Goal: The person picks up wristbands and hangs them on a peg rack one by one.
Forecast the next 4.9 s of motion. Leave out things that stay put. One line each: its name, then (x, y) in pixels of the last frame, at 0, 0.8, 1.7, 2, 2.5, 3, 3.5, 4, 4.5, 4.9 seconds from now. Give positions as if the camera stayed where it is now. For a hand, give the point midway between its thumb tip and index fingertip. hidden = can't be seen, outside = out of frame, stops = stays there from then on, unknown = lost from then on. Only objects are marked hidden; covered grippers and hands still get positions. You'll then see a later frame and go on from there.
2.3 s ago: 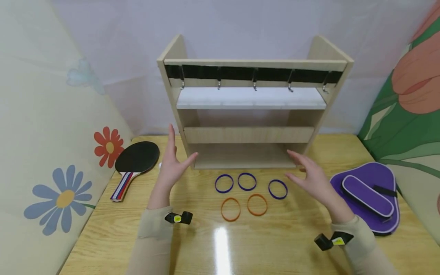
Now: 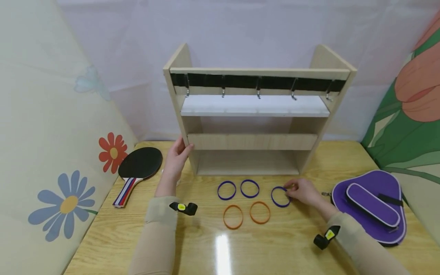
blue wristband: (280, 196) (279, 189) (266, 173) (261, 166) (252, 149) (234, 136) (222, 127) (213, 120) (193, 108) (191, 102)
right hand: (270, 190) (270, 183) (259, 168) (256, 162) (248, 147) (233, 135) (222, 127) (211, 120) (192, 111) (189, 107)

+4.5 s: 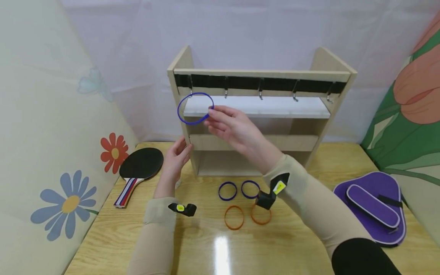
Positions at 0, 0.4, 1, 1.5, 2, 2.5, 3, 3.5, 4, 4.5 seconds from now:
right hand: (195, 112) (192, 108) (192, 113) (192, 114) (199, 125) (218, 140) (233, 148) (243, 160) (247, 171) (250, 187)

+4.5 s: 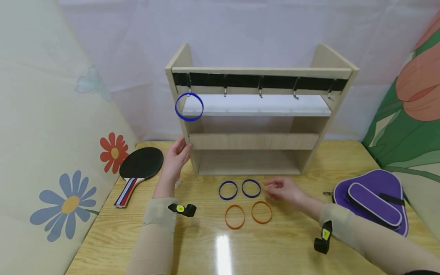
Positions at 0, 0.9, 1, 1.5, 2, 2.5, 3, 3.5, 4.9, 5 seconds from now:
orange wristband: (261, 212) (261, 212) (261, 212) (262, 213) (262, 212) (262, 208) (262, 202) (264, 196) (268, 179) (269, 179)
right hand: (250, 186) (252, 199) (252, 200) (252, 203) (252, 203) (252, 199) (253, 193) (256, 187) (261, 173) (261, 172)

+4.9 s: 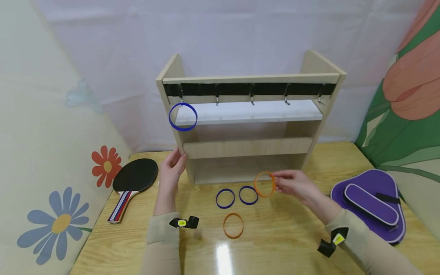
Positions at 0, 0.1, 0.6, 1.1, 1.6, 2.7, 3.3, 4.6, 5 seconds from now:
orange wristband: (265, 184) (265, 184) (265, 183) (264, 171) (247, 151) (227, 111) (224, 113) (220, 115) (220, 115)
right hand: (257, 178) (257, 178) (258, 177) (260, 166) (245, 147) (225, 118) (222, 120) (227, 129) (234, 144)

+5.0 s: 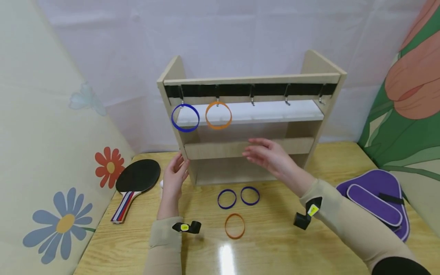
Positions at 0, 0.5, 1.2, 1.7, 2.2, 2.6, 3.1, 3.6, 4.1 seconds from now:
right hand: (234, 144) (241, 158) (245, 172) (246, 178) (246, 183) (246, 185) (244, 190) stops

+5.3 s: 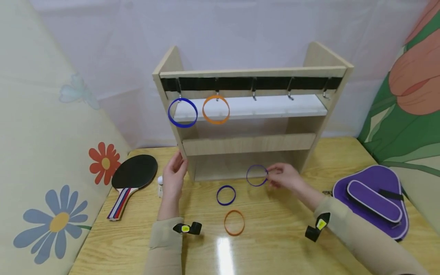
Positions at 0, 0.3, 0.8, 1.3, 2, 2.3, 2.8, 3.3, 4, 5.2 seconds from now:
blue wristband: (257, 176) (259, 168) (261, 154) (260, 147) (262, 128) (264, 117) (263, 105) (259, 103) (256, 108) (253, 109)
right hand: (252, 173) (254, 167) (256, 154) (257, 147) (260, 129) (261, 120) (259, 109) (256, 110) (251, 115) (249, 120)

